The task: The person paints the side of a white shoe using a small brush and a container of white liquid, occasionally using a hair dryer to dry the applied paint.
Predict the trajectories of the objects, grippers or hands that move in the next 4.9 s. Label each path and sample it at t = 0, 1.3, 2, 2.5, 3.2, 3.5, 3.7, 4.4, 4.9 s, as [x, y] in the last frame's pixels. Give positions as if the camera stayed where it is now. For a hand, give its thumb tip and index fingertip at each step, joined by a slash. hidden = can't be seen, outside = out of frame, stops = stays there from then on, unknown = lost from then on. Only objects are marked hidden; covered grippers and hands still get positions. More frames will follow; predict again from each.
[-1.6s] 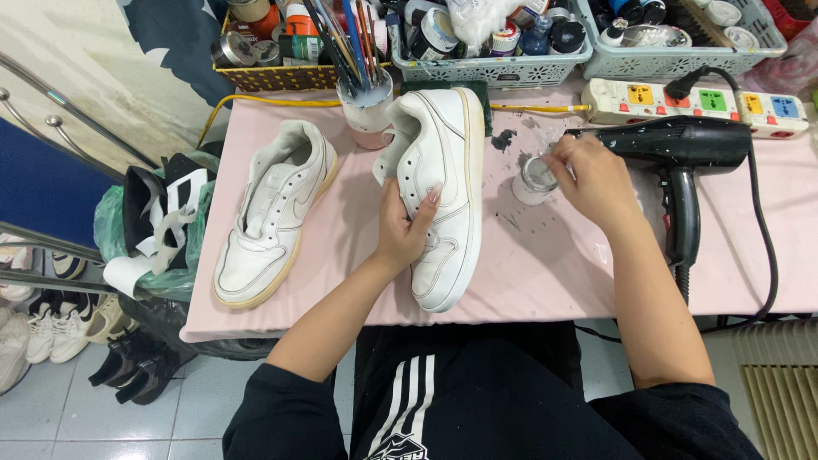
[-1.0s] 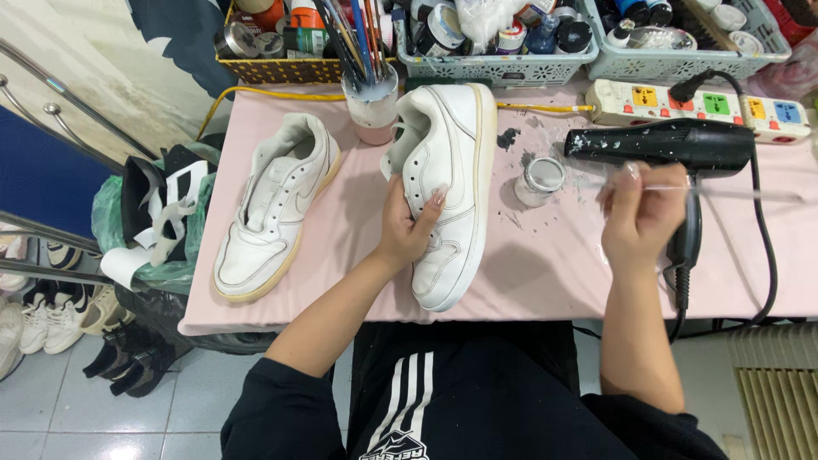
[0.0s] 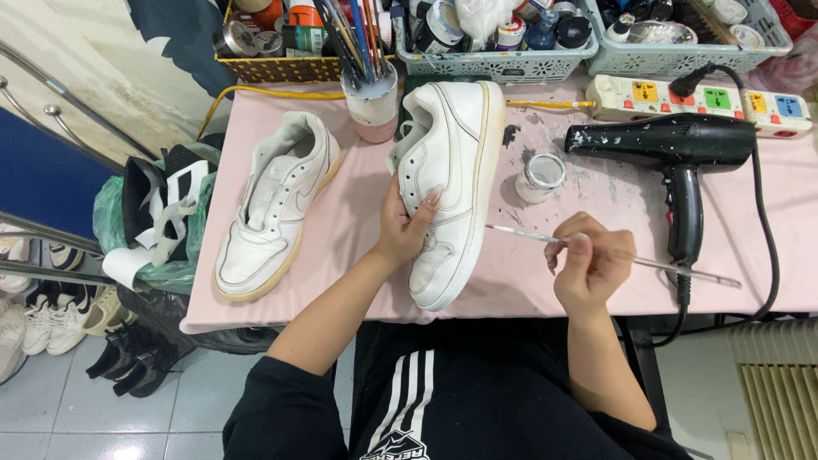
thin clear-handled paintbrush: [611, 254] [652, 174] [586, 164] [595, 159] [605, 247] [582, 276] [605, 246] [599, 267] [606, 261]
small jar of white paint: [541, 178] [541, 178] [536, 187] [538, 209] stops
right hand: [580, 236]/[587, 238] [635, 162]/[629, 182] [549, 174]/[563, 177] [558, 168]/[571, 175] [563, 222]/[568, 221] [563, 260]/[565, 257] [562, 230]/[565, 231] [558, 242]/[564, 241] [565, 250]/[567, 253]

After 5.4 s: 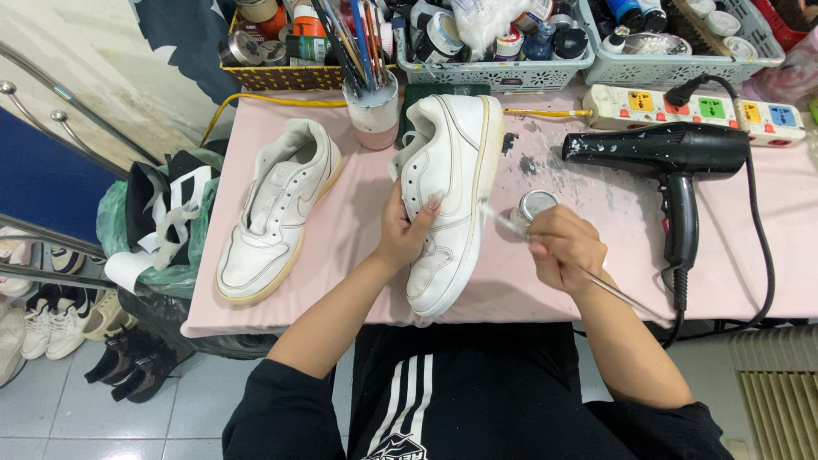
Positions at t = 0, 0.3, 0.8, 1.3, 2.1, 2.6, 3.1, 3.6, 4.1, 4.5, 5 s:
thin clear-handled paintbrush: [575, 266] [602, 216] [677, 201] [568, 185] [613, 184] [598, 244] [605, 205] [582, 245] [598, 260] [614, 200] [592, 204]
left hand: [433, 202]/[429, 172] [434, 202]/[429, 171] [430, 197]/[425, 166] [432, 197]/[426, 166] [433, 201]/[427, 169] [432, 200]/[425, 168] [433, 202]/[429, 171] [432, 199]/[426, 167] [435, 193]/[429, 163] [436, 187]/[430, 161] [454, 207]/[436, 165]
right hand: [534, 231]/[544, 236] [555, 191]/[563, 196] [621, 181]/[627, 187] [543, 197]/[560, 198] [566, 174]/[575, 183] [548, 222]/[557, 226] [559, 195]/[568, 203] [535, 218]/[546, 223] [555, 233]/[559, 242] [573, 201]/[584, 205] [564, 207]/[577, 210]

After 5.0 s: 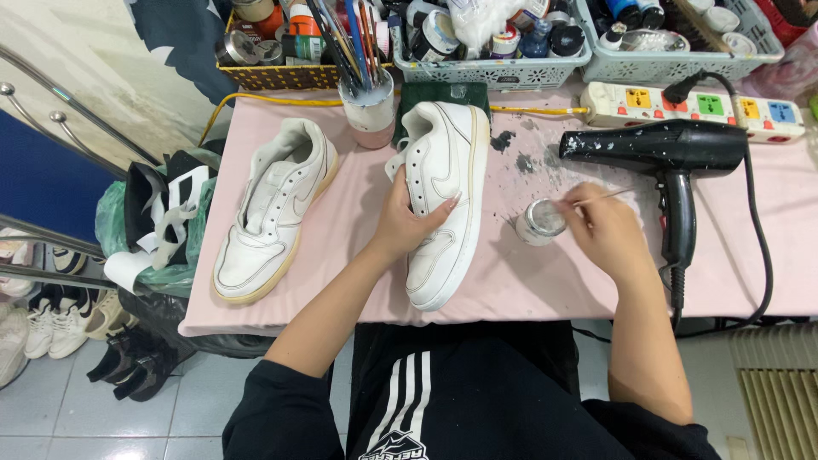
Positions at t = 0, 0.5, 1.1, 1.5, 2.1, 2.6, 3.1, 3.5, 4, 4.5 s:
thin clear-handled paintbrush: [591, 201] [598, 265] [597, 286] [573, 293] [580, 280] [577, 285] [589, 267] [581, 282] [592, 255] [598, 242]
right hand: [563, 203]/[575, 206] [563, 251]/[564, 260] [554, 269]/[554, 269] [539, 276]/[538, 278] [545, 259]/[546, 265] [540, 262]/[539, 264] [546, 244]/[549, 247] [537, 257]/[541, 253] [554, 236]/[558, 239] [556, 225]/[559, 228]

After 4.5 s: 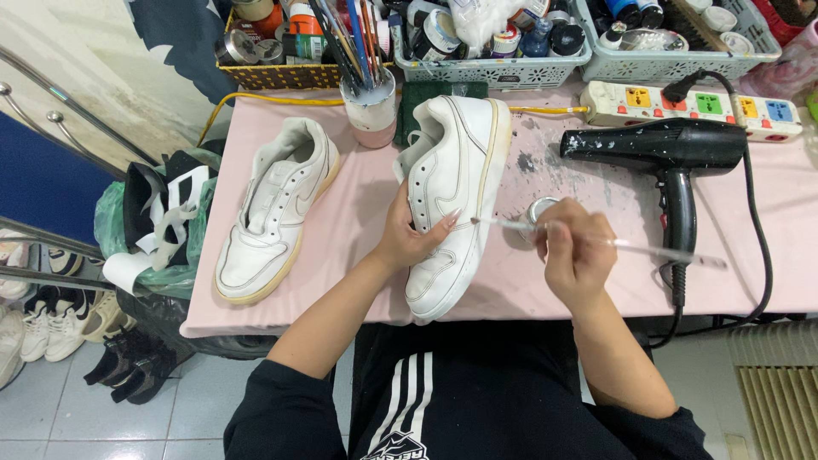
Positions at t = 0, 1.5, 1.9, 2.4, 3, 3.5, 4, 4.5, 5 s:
thin clear-handled paintbrush: [598, 241] [583, 193] [696, 200] [625, 224] [612, 221] [607, 228] [589, 256] [579, 294] [577, 302]
right hand: [557, 224]/[559, 227] [555, 200]/[563, 201] [634, 185]/[639, 201] [572, 206]/[583, 217] [558, 205]/[568, 212] [553, 196]/[564, 208] [536, 222]/[554, 229] [532, 253]/[538, 257] [530, 267]/[536, 272]

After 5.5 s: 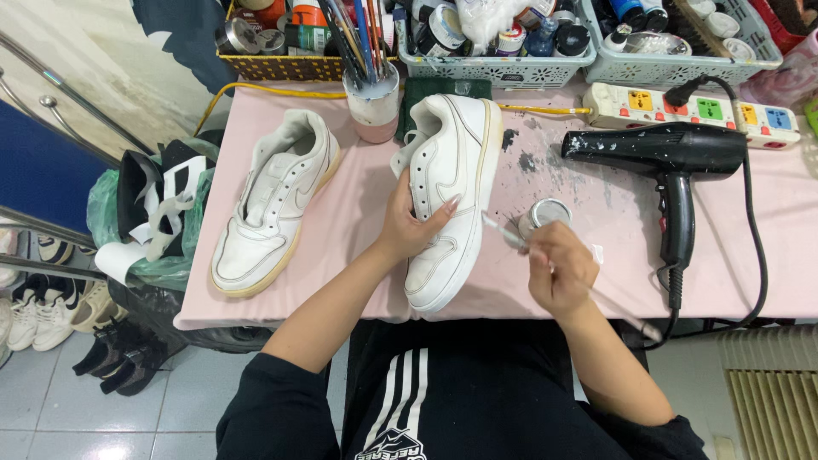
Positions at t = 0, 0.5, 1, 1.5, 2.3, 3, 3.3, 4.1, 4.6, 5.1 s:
thin clear-handled paintbrush: [571, 275] [579, 258] [576, 287] [554, 296] [533, 305] [592, 324] [635, 221] [591, 178] stops
black hair dryer: [668, 152] [668, 152] [668, 152] [668, 152] [668, 152] [668, 152] [668, 152] [673, 154] [731, 133] [714, 124]
left hand: [451, 204]/[438, 162] [450, 198]/[437, 161] [447, 194]/[435, 156] [445, 187]/[429, 154] [447, 185]/[429, 157] [442, 183]/[422, 148] [442, 187]/[426, 153] [427, 187]/[420, 158] [423, 184]/[421, 158] [425, 187]/[427, 159]
right hand: [533, 244]/[541, 251] [555, 236]/[557, 242] [544, 275]/[538, 268] [530, 279]/[538, 270] [516, 263]/[519, 270] [564, 293]/[553, 288] [603, 195]/[606, 190] [649, 204]/[679, 210] [693, 207]/[722, 174] [685, 189]/[718, 166]

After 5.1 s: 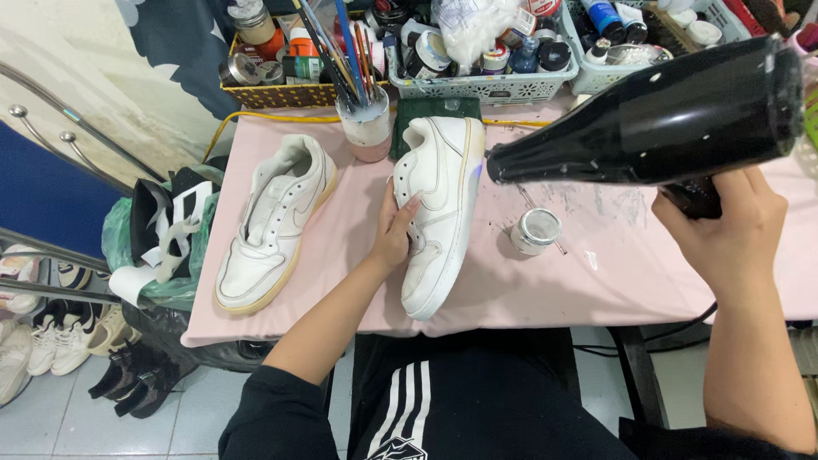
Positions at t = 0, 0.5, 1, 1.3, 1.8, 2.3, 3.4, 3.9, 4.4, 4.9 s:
black hair dryer: [671, 128] [656, 151] [644, 215] [649, 239] [666, 233] [665, 227] [675, 211] [677, 210] [663, 225] [675, 206]
right hand: [659, 190]/[686, 167] [649, 210]/[669, 198] [630, 251]/[655, 228] [642, 260]/[674, 232] [659, 257]/[705, 226] [649, 261]/[683, 238] [662, 235]/[704, 210] [666, 235]/[711, 213] [649, 253]/[683, 237] [658, 239]/[696, 222]

